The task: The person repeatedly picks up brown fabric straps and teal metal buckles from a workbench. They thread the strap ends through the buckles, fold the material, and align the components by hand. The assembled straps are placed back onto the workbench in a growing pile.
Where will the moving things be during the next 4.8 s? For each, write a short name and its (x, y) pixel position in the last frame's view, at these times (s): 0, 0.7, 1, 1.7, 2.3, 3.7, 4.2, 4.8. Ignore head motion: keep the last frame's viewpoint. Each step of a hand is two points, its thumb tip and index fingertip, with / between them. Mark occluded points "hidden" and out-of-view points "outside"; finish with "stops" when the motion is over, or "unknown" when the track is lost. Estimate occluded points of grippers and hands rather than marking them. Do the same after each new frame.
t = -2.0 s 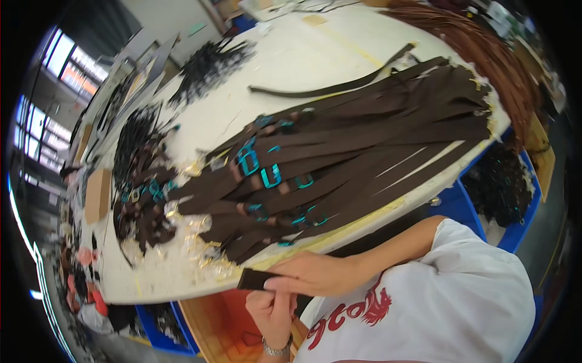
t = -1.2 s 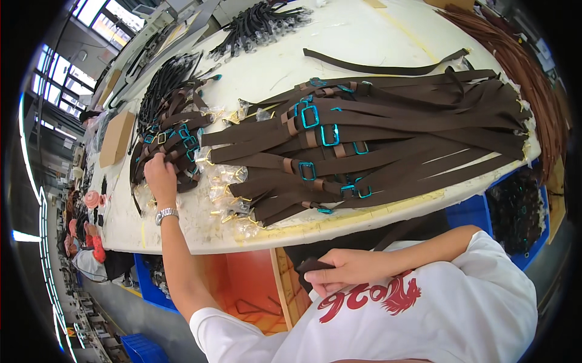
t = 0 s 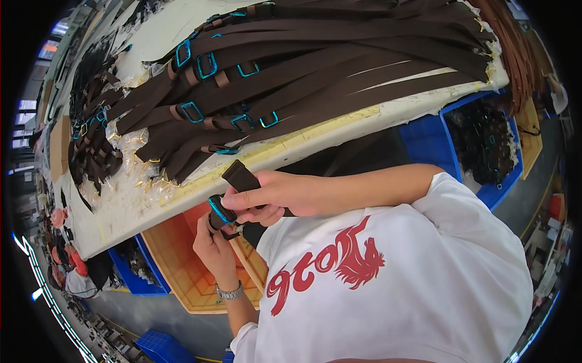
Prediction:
long brown fabric strap: (244, 179) (254, 179) (264, 177) (268, 191) (283, 202) (354, 180) (358, 185) (375, 163)
teal buckle with short brown tab: (220, 211) (232, 211) (239, 205) (243, 201) (254, 216) (292, 227) (286, 228) (272, 214)
left hand: (213, 228)/(217, 212) (249, 230)/(219, 204) (254, 220)/(228, 193) (256, 219)/(232, 186) (274, 233)/(245, 199) (304, 245)/(283, 212) (291, 246)/(278, 215) (265, 223)/(260, 195)
right hand: (226, 202)/(236, 213) (237, 213)/(243, 205) (246, 204)/(251, 204) (271, 194)/(269, 224) (281, 209)/(298, 227) (299, 225)/(313, 243) (297, 229)/(308, 245) (286, 227)/(288, 234)

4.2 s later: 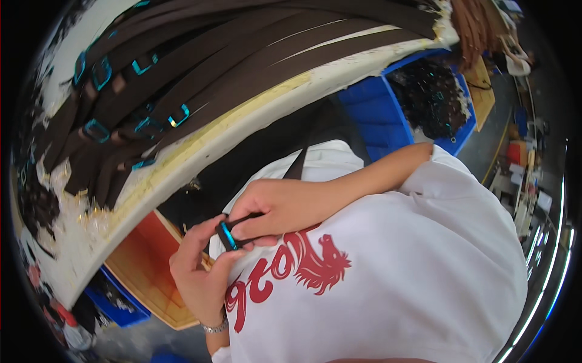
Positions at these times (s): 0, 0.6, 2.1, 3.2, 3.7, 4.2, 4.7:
long brown fabric strap: (295, 169) (312, 137) (319, 122) (290, 156) (289, 159) (240, 226) (317, 128)
teal buckle with short brown tab: (227, 236) (209, 224) (192, 214) (229, 236) (250, 251) (221, 244) (218, 227)
left hand: (239, 253)/(214, 224) (205, 235)/(192, 205) (171, 204)/(162, 177) (212, 242)/(220, 252) (247, 257)/(246, 264) (219, 244)/(226, 242) (216, 232)/(223, 242)
right hand: (237, 238)/(255, 250) (226, 237)/(231, 242) (203, 230)/(196, 213) (242, 230)/(247, 236) (258, 241)/(255, 236) (249, 257)/(222, 221) (235, 245)/(211, 214)

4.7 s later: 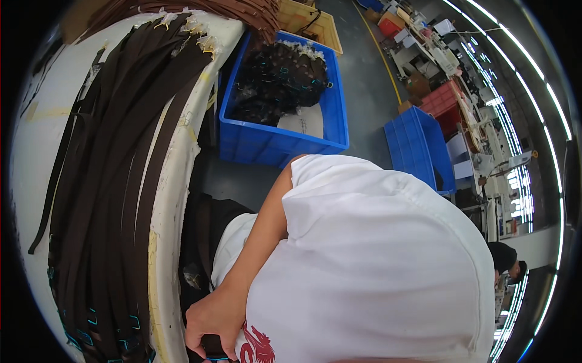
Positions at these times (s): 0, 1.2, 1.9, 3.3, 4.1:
long brown fabric strap: (204, 240) (203, 246) (217, 345) outside (159, 320)
teal buckle with short brown tab: (216, 358) outside (220, 360) outside hidden
left hand: (220, 360)/(229, 362) outside outside/(212, 357) outside outside/(192, 353)
right hand: (236, 359)/(206, 354) outside/(203, 359) outside/(209, 356) (188, 353)/(209, 356) outside

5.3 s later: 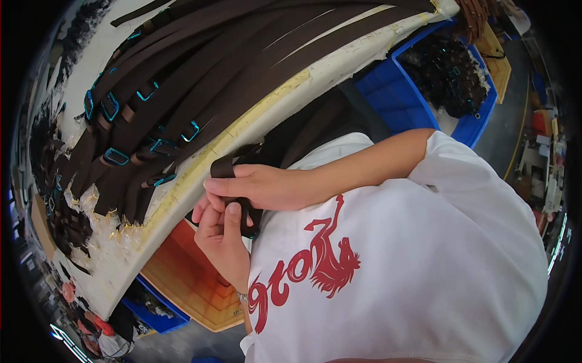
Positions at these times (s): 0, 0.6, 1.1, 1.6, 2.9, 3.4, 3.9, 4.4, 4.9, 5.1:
long brown fabric strap: (223, 167) (235, 189) (220, 215) (234, 235) (256, 211) (264, 222) (344, 152) (309, 210) (288, 80) outside
teal buckle with short brown tab: (247, 229) (259, 227) (259, 241) (239, 236) (268, 226) (249, 260) (271, 262) (273, 242) (110, 205) (70, 134)
left hand: (236, 203)/(239, 199) (234, 197)/(232, 200) (219, 248)/(206, 233) (199, 244)/(211, 250) (258, 249)/(253, 244) (256, 275)/(237, 236) (288, 261)/(260, 236) (240, 272)/(225, 262) (78, 236)/(80, 257) (51, 190)/(54, 212)
right hand: (209, 177)/(222, 210) (215, 176)/(222, 208) (224, 245)/(239, 249) (245, 247)/(227, 237) (250, 232)/(251, 230) (270, 259)/(288, 243) (284, 256)/(302, 250) (325, 213)/(336, 193) (451, 8)/(459, 24) outside

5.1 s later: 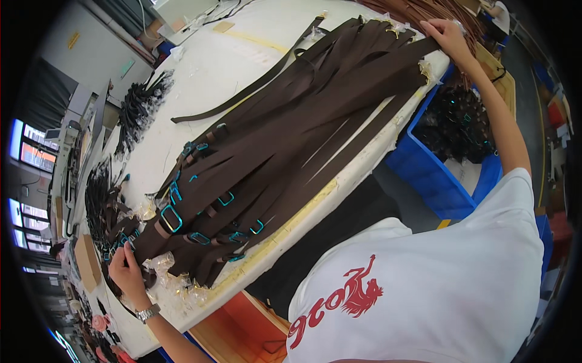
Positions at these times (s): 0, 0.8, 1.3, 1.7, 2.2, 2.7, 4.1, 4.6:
long brown fabric strap: (286, 127) (245, 155) stops
teal buckle with short brown tab: (171, 218) (180, 225) (169, 205) stops
long brown fabric strap: (256, 85) (247, 82) (227, 162) (260, 146) (276, 173) (270, 173) (294, 186) (300, 184)
teal buckle with short brown tab: hidden hidden hidden hidden (113, 254) (71, 292) (238, 274) (241, 273)
left hand: (127, 244)/(126, 260) (165, 223)/(162, 214) (131, 219)/(142, 217) (157, 254)/(172, 245) (126, 253)/(118, 243) (73, 286)/(71, 279) (248, 280)/(222, 260) (251, 278)/(227, 262)
right hand: (423, 26)/(431, 33) (184, 119)/(187, 120) (182, 192)/(203, 192) (190, 255)/(207, 263) (244, 272)/(255, 280) (226, 270)/(242, 279) (246, 270)/(250, 265) (253, 275)/(250, 269)

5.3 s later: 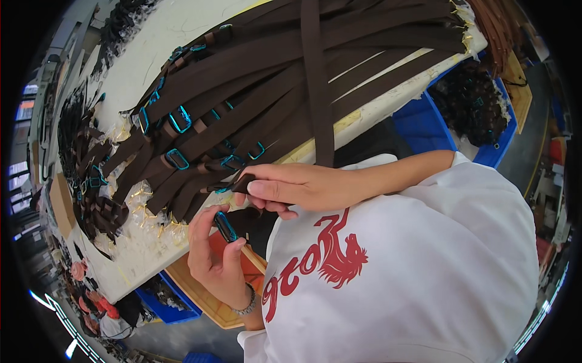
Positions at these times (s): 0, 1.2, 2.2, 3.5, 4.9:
long brown fabric strap: (321, 118) (321, 144) (324, 146) (300, 145) (321, 150)
teal buckle with short brown tab: (226, 227) (270, 241) (278, 238) (255, 240) (269, 260)
left hand: (247, 236)/(214, 210) (289, 253)/(261, 228) (294, 251)/(269, 223) (173, 277)/(181, 267) (256, 272)/(258, 270)
right hand: (252, 191)/(252, 207) (276, 237)/(294, 244) (288, 235)/(302, 244) (280, 250)/(267, 227) (279, 260)/(287, 258)

